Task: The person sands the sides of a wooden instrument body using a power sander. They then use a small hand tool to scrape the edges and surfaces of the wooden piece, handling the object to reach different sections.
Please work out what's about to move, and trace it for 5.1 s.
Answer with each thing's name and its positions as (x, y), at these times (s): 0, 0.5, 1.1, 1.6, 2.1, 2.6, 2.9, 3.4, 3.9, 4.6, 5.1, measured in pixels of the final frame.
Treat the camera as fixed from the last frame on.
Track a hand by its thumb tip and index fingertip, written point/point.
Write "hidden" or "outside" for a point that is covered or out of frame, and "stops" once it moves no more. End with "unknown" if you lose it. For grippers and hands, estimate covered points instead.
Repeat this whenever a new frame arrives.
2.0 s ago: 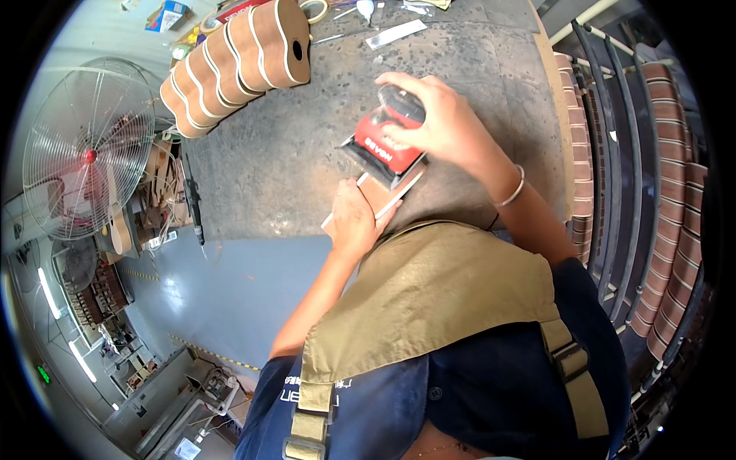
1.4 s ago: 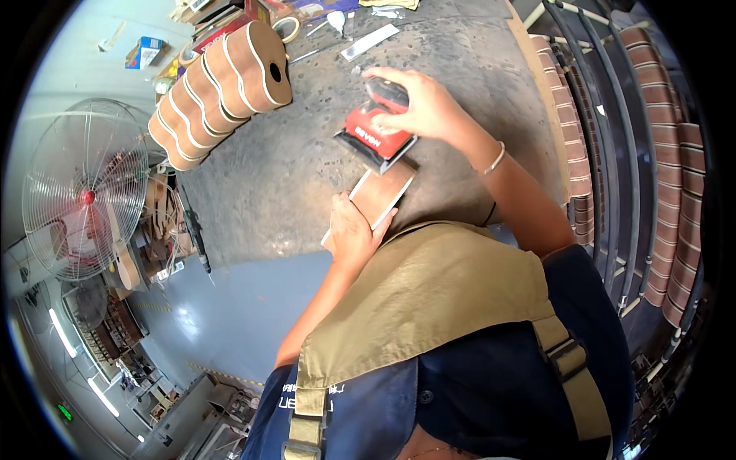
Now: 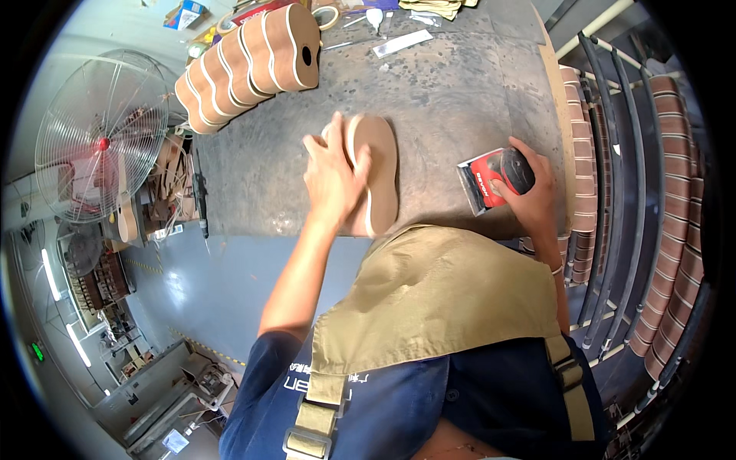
red and black power sander: (496, 179) (509, 194) (423, 128) (422, 140) (423, 136) (424, 137) (426, 136) (427, 141) (424, 146) (464, 110) (422, 95)
wooden ukulele body with white edging: (368, 175) (389, 149) (416, 174) (411, 177) (412, 174) (409, 175) (409, 174) (404, 177) (400, 190) (416, 171) (418, 169)
left hand: (377, 157)/(332, 120) (374, 170)/(371, 121) (421, 200)/(427, 178) (421, 197)/(428, 178) (420, 197)/(426, 179) (418, 197)/(419, 186) (417, 198)/(418, 187) (413, 199)/(408, 194) (428, 216)/(397, 175) (418, 204)/(406, 175) (420, 193)/(417, 186)
right hand: (499, 183)/(512, 140) (511, 200)/(536, 166) (426, 133)/(416, 97) (429, 145)/(413, 108) (420, 145)/(414, 112) (420, 150)/(412, 112) (424, 153)/(414, 111) (422, 154)/(415, 111) (422, 151)/(418, 110) (463, 116)/(454, 78) (421, 102)/(416, 61)

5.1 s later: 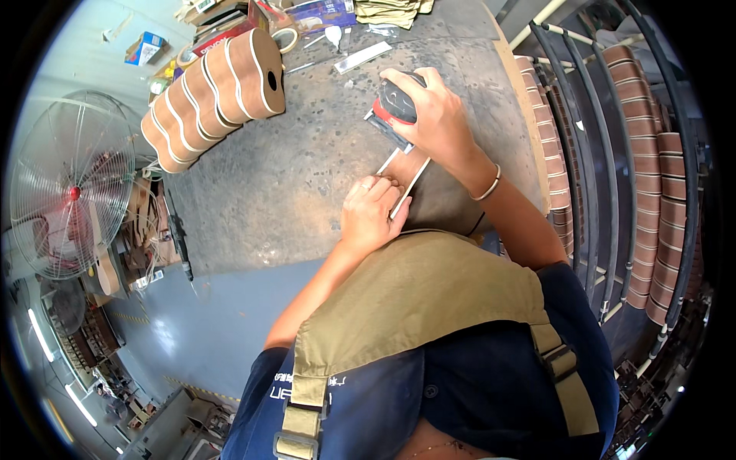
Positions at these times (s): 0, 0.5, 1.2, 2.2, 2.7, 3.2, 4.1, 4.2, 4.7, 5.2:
red and black power sander: (396, 107) (390, 99) (425, 100) (426, 121) (433, 128) (452, 106) (432, 113) (420, 126) (457, 119) (544, 158)
wooden ukulele body with white edging: (398, 179) (397, 177) (396, 178) (398, 183) (392, 192) (394, 181) (399, 176) (395, 182) (400, 172) (415, 187)
left hand: (404, 203)/(399, 196) (404, 201)/(405, 187) (401, 201)/(402, 189) (407, 204)/(404, 192) (401, 204)/(400, 194) (398, 201)/(399, 192) (407, 199)/(407, 189) (406, 202)/(405, 193) (402, 202)/(402, 179) (422, 199)/(414, 158)
right hand: (394, 114)/(387, 74) (393, 116)/(384, 75) (414, 111)/(402, 75) (421, 150)/(410, 108) (415, 152)/(410, 113) (427, 115)/(426, 78) (440, 123)/(430, 86) (424, 143)/(416, 103) (448, 125)/(441, 95) (520, 180)/(519, 124)

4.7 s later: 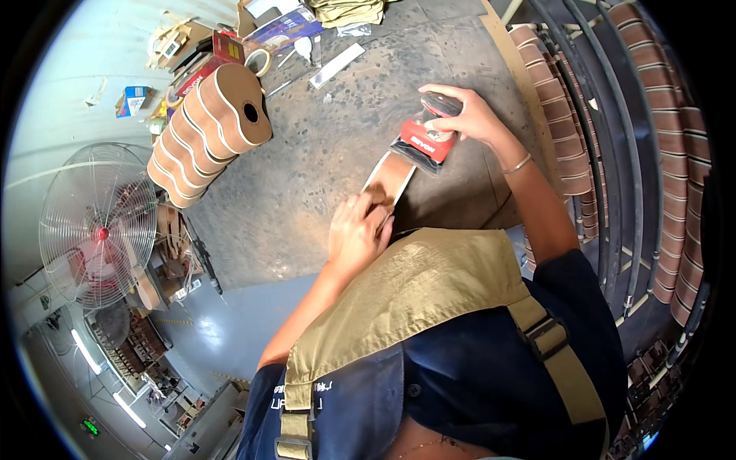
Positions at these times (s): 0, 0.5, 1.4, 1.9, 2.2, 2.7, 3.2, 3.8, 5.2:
red and black power sander: (428, 133) (488, 195) (362, 261) (393, 237) (452, 213) (463, 134) (464, 126) stops
wooden ukulele body with white edging: (383, 191) (397, 207) (345, 230) (338, 229) (334, 230) (331, 205) (317, 223) (336, 230) (360, 241)
left hand: (389, 220)/(385, 198) (406, 218)/(392, 177) (344, 251)/(327, 217) (332, 253)/(316, 216) (332, 253)/(314, 216) (345, 237)/(311, 202) (336, 240)/(316, 234) (352, 258)/(348, 268) (389, 283)/(344, 259)
right hand: (432, 128)/(423, 94) (500, 203)/(491, 140) (397, 252)/(353, 228) (424, 232)/(402, 197) (468, 210)/(461, 182) (474, 132)/(468, 105) (346, 53)/(329, 54) (348, 36)/(348, 36) (342, 192)/(341, 187)

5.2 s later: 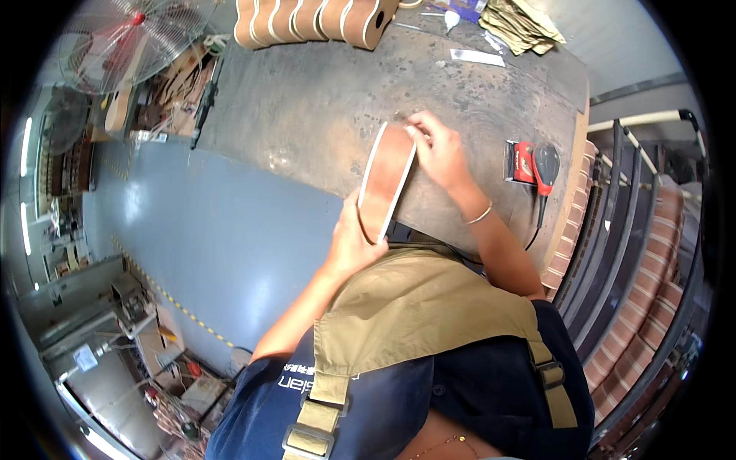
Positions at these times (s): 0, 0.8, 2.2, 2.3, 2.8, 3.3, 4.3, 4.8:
wooden ukulele body with white edging: (386, 182) (391, 206) (393, 197) stops
thin metal scraper blade: (406, 121) (450, 168) (398, 154) (397, 154) (409, 165) (389, 205) (414, 160) (404, 153)
left hand: (384, 238)/(358, 188) (389, 236)/(389, 168) (377, 159)/(391, 158) (379, 158)/(393, 155) (385, 165)/(399, 164) (370, 195)/(379, 202) (397, 159)/(398, 157) (387, 148)/(388, 144)
right hand: (412, 129)/(413, 125) (447, 181)/(447, 173) (405, 170)/(404, 170) (404, 163)/(403, 164) (420, 174)/(419, 172) (415, 220)/(405, 204) (428, 176)/(421, 162) (420, 167)/(417, 158)

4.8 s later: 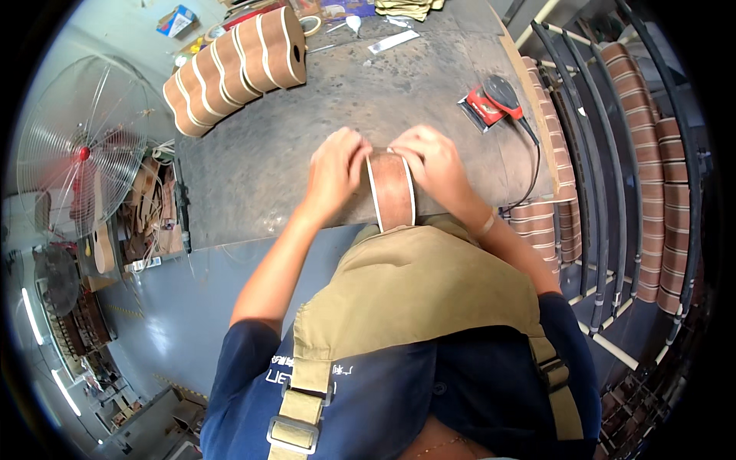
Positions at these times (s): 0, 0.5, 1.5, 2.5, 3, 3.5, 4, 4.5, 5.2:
wooden ukulele body with white edging: (392, 193) (392, 193) (391, 196) (391, 191) (395, 197) (376, 192) (398, 230) (397, 218) (397, 219)
thin metal scraper blade: (382, 151) (385, 193) (399, 179) (401, 195) (411, 237) (431, 169) (384, 205) (389, 159) (379, 179)
left hand: (365, 154)/(364, 151) (359, 201)/(369, 192) (383, 191)/(381, 191) (378, 206)/(390, 198) (386, 217)/(400, 206) (372, 230)/(344, 204) (416, 273)/(382, 249) (385, 209)/(365, 208) (364, 186)/(365, 185)
right hand: (402, 156)/(395, 149) (404, 189)/(391, 184) (422, 179)/(415, 176) (424, 201)/(414, 194) (432, 238)/(427, 233) (439, 188)/(436, 177) (398, 214)/(396, 206) (405, 166)/(403, 162) (390, 179)/(391, 179)

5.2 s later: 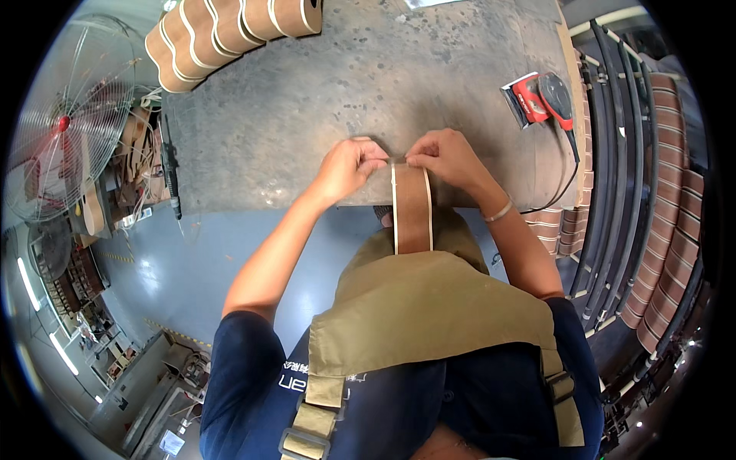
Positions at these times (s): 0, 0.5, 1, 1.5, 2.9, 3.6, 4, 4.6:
thin metal scraper blade: (398, 160) (399, 179) (399, 206) (393, 173) (413, 164) (407, 168) (416, 216) (418, 210)
left hand: (378, 165)/(381, 164) (377, 175)/(381, 172) (374, 211)/(389, 206) (370, 182)/(378, 182) (392, 165)/(397, 168) (385, 175)/(392, 174) (396, 220)/(406, 213) (398, 218)/(404, 216)
right hand: (410, 162)/(412, 161) (414, 175)/(414, 171) (422, 215)/(414, 210) (420, 187)/(415, 180) (438, 166)/(424, 157) (435, 181)/(418, 169) (441, 221)/(426, 210) (445, 215)/(427, 208)

